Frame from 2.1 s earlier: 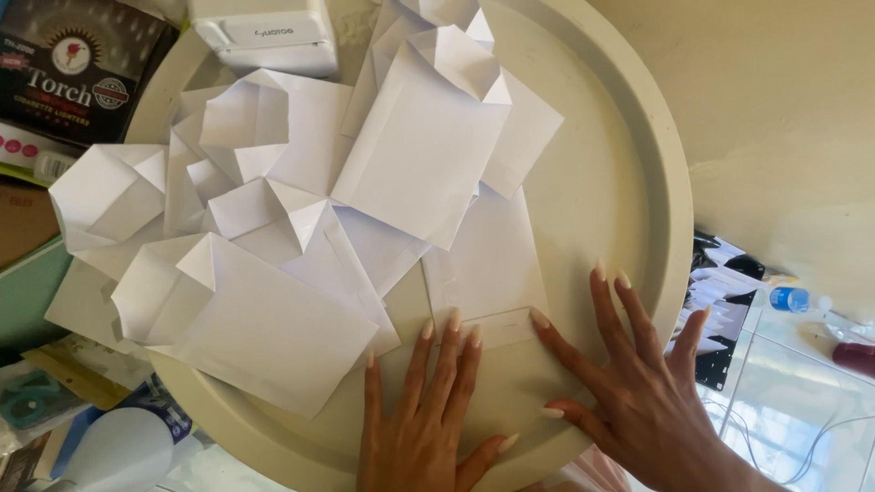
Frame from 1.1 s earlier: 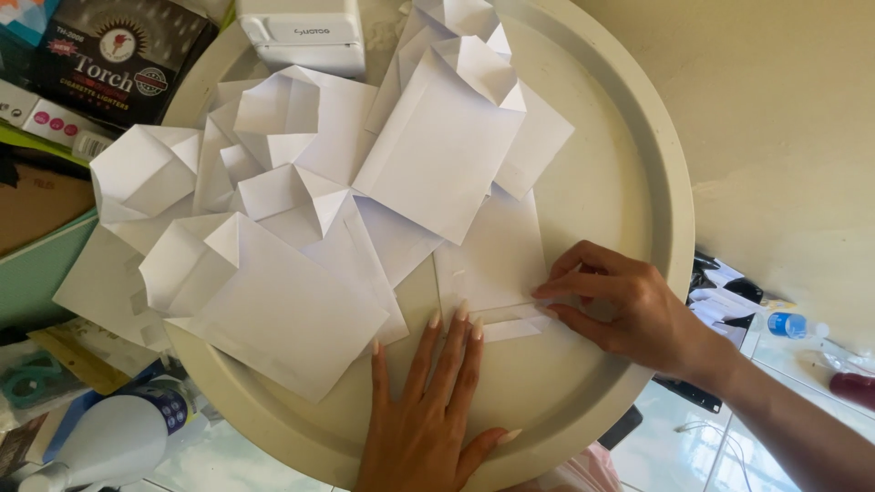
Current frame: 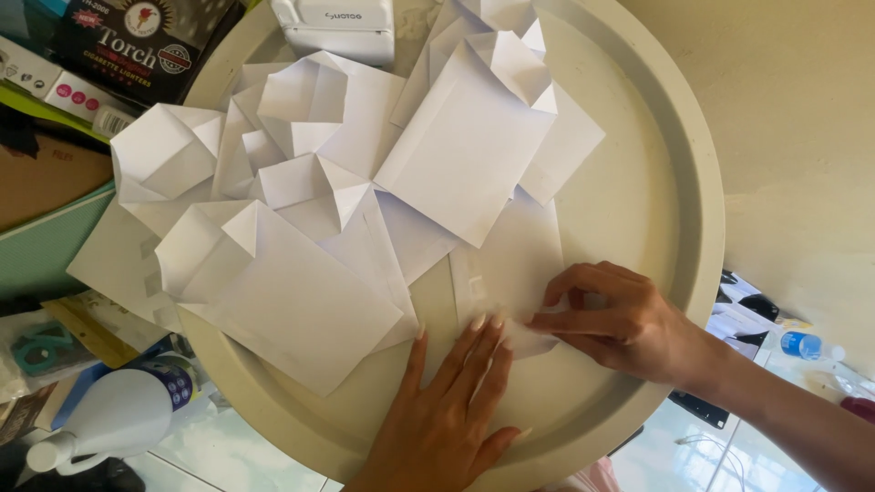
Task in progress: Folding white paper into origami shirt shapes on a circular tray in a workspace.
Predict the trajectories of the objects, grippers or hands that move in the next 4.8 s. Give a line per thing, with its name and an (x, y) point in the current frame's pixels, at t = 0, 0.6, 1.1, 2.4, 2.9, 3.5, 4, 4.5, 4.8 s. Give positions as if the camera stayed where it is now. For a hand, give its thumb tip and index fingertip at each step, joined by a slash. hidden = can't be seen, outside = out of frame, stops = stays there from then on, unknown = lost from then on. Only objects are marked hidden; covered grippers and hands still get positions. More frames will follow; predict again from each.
folded white paper packet: (507, 273) (505, 278) (508, 277) (509, 283) (504, 282) (505, 281) (499, 285) (491, 282) (492, 276)
left hand: (528, 423)/(508, 346) (566, 457)/(546, 360) (563, 449)/(536, 349) (569, 433)/(535, 341) (556, 427)/(534, 338) (556, 425)/(533, 340) (518, 435)/(516, 349) (540, 451)/(524, 351) (544, 450)/(516, 345)
right hand: (555, 325)/(532, 324) (551, 312)/(557, 326) (564, 305)/(565, 314) (560, 385)/(547, 331) (600, 346)/(559, 292) (598, 345)/(555, 288) (578, 341)/(571, 333) (556, 311)/(557, 315) (554, 311)/(559, 314)

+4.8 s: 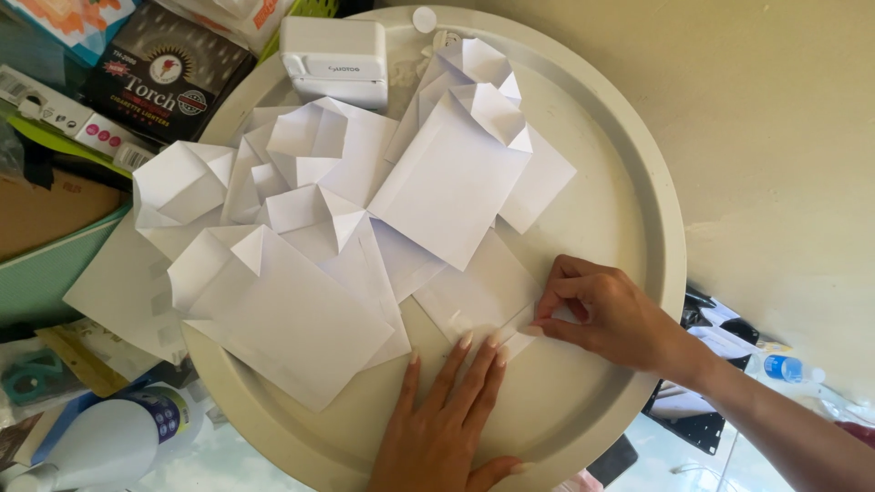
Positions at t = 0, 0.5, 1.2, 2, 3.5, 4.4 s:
folded white paper packet: (481, 294) (478, 297) (479, 297) (491, 332) (491, 230) (624, 4)
left hand: (532, 460)/(503, 357) (537, 459)/(506, 356) (533, 449)/(506, 357) outside/(538, 426) (463, 404)/(452, 374) (371, 335)/(380, 288)
right hand: (538, 326)/(543, 329) (534, 321)/(548, 305) (579, 357)/(549, 302) (561, 333)/(551, 298) (564, 373)/(557, 332) (648, 84)/(636, 94)

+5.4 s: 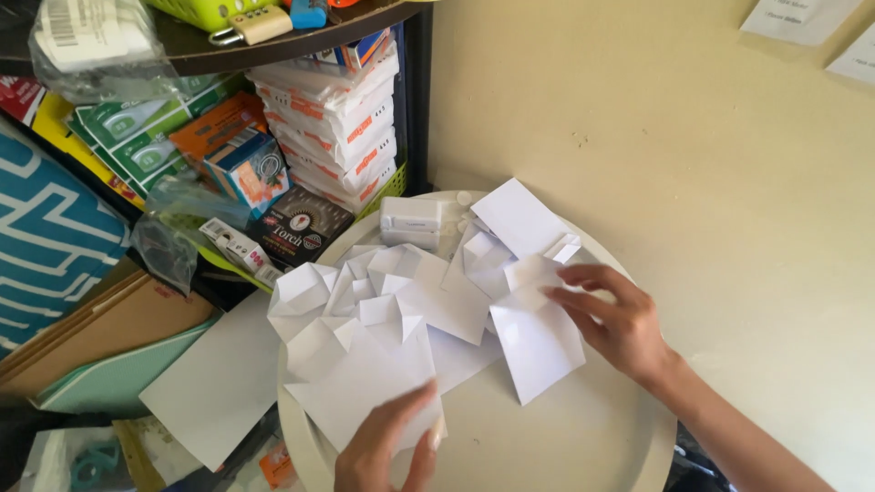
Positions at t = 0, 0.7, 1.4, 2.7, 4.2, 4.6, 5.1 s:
folded white paper packet: (536, 332) (530, 450) (528, 435) (526, 428) (531, 443) stops
left hand: (429, 425)/(432, 387) (497, 399)/(501, 413) (546, 482)/(506, 392) (550, 481)/(486, 388) outside/(494, 399) outside/(492, 391) outside/(488, 390)
right hand: (563, 298)/(550, 291) (547, 383)/(540, 383) (541, 446)/(524, 384) (528, 424)/(521, 365) (548, 434)/(533, 371) (528, 433)/(501, 385) (535, 420)/(495, 391)

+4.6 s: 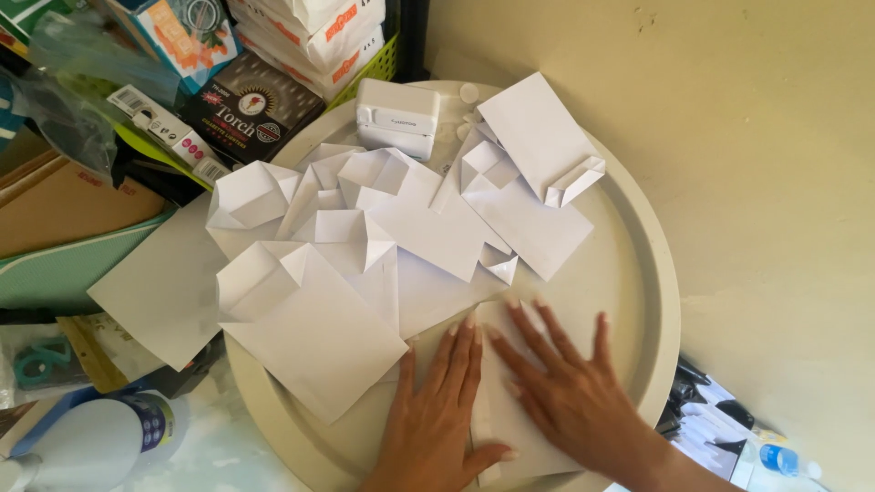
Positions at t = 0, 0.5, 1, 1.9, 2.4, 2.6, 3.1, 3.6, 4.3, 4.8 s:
folded white paper packet: (513, 399) (517, 399) (523, 394) (515, 383) (517, 389) (521, 391) (525, 398) (522, 413) (512, 424) (518, 416)
left hand: (519, 448)/(479, 337) (516, 455)/(475, 337) (516, 453)/(485, 346) (456, 343)/(478, 350) (451, 333)/(473, 356) (460, 323)/(483, 337) (469, 358)/(484, 350) (448, 365)/(476, 359) (466, 395)/(466, 376) (464, 398)/(470, 363)
right hand: (515, 385)/(491, 333) (525, 373)/(484, 340) (549, 363)/(541, 325) (531, 344)/(526, 314) (528, 345)/(535, 323) (541, 343)/(529, 330) (533, 345)/(527, 343) (527, 345)/(524, 348) (507, 358)/(501, 358) (505, 344)/(510, 351)

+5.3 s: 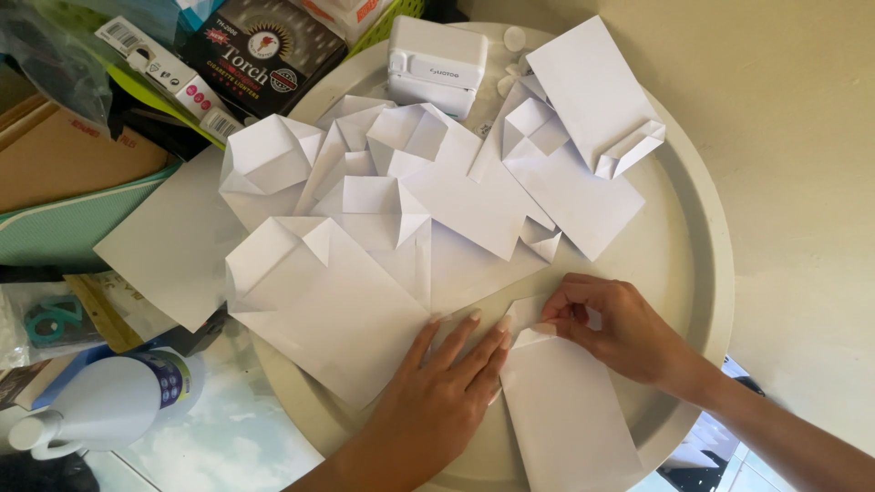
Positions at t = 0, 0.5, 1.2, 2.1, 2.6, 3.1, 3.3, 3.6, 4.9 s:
folded white paper packet: (565, 402) (566, 401) (570, 404) (569, 399) (573, 400) (578, 400) (571, 397) (576, 396) (609, 438)
left hand: (495, 383)/(508, 342) (496, 387)/(509, 338) (544, 422)/(531, 334) (544, 433)/(519, 337) (559, 429)/(522, 334) (583, 426)/(546, 330) (587, 422)/(547, 327) (579, 419)/(546, 328) (598, 372)/(561, 406)
right hand: (547, 323)/(550, 329) (529, 329)/(542, 332) (532, 329)/(548, 325) (561, 321)/(582, 329) (556, 322)/(582, 329) (600, 319)/(594, 308) (558, 396)/(554, 320) (589, 385)/(584, 309) (652, 354)/(642, 363)

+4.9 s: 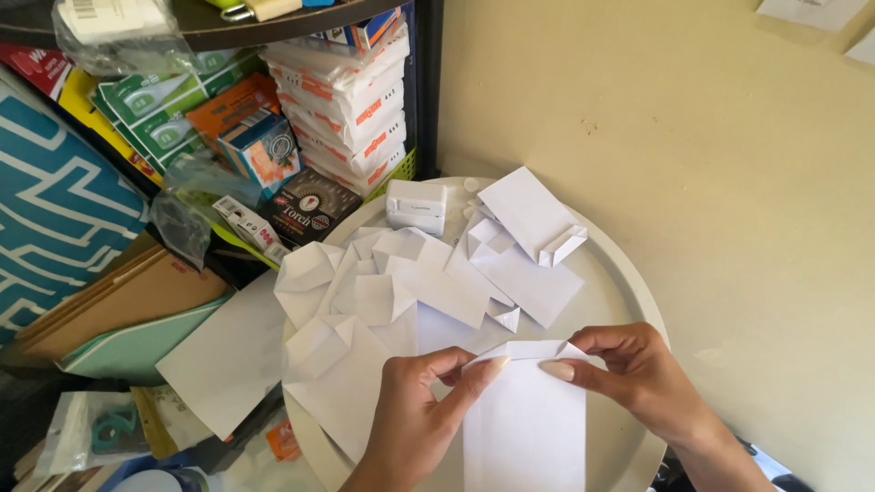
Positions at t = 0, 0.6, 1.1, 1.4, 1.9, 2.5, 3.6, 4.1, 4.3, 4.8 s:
folded white paper packet: (525, 424) (513, 366) (556, 375) (506, 327) (489, 366) (486, 359) stops
left hand: (495, 361)/(487, 398) (465, 343)/(425, 388) (492, 367)/(489, 333) (482, 365)/(462, 370) (502, 455)/(485, 382) outside/(507, 414) outside/(501, 414) outside/(491, 429) outside/(491, 424) outside/(496, 421)
right hand: (553, 366)/(551, 377) (560, 378)/(557, 332) (559, 308)/(550, 304) (577, 329)/(568, 314) (549, 433)/(534, 424) (542, 420)/(537, 420) (517, 414)/(515, 413) (512, 414)/(513, 414) (512, 411)/(512, 411) (520, 409)/(514, 412)

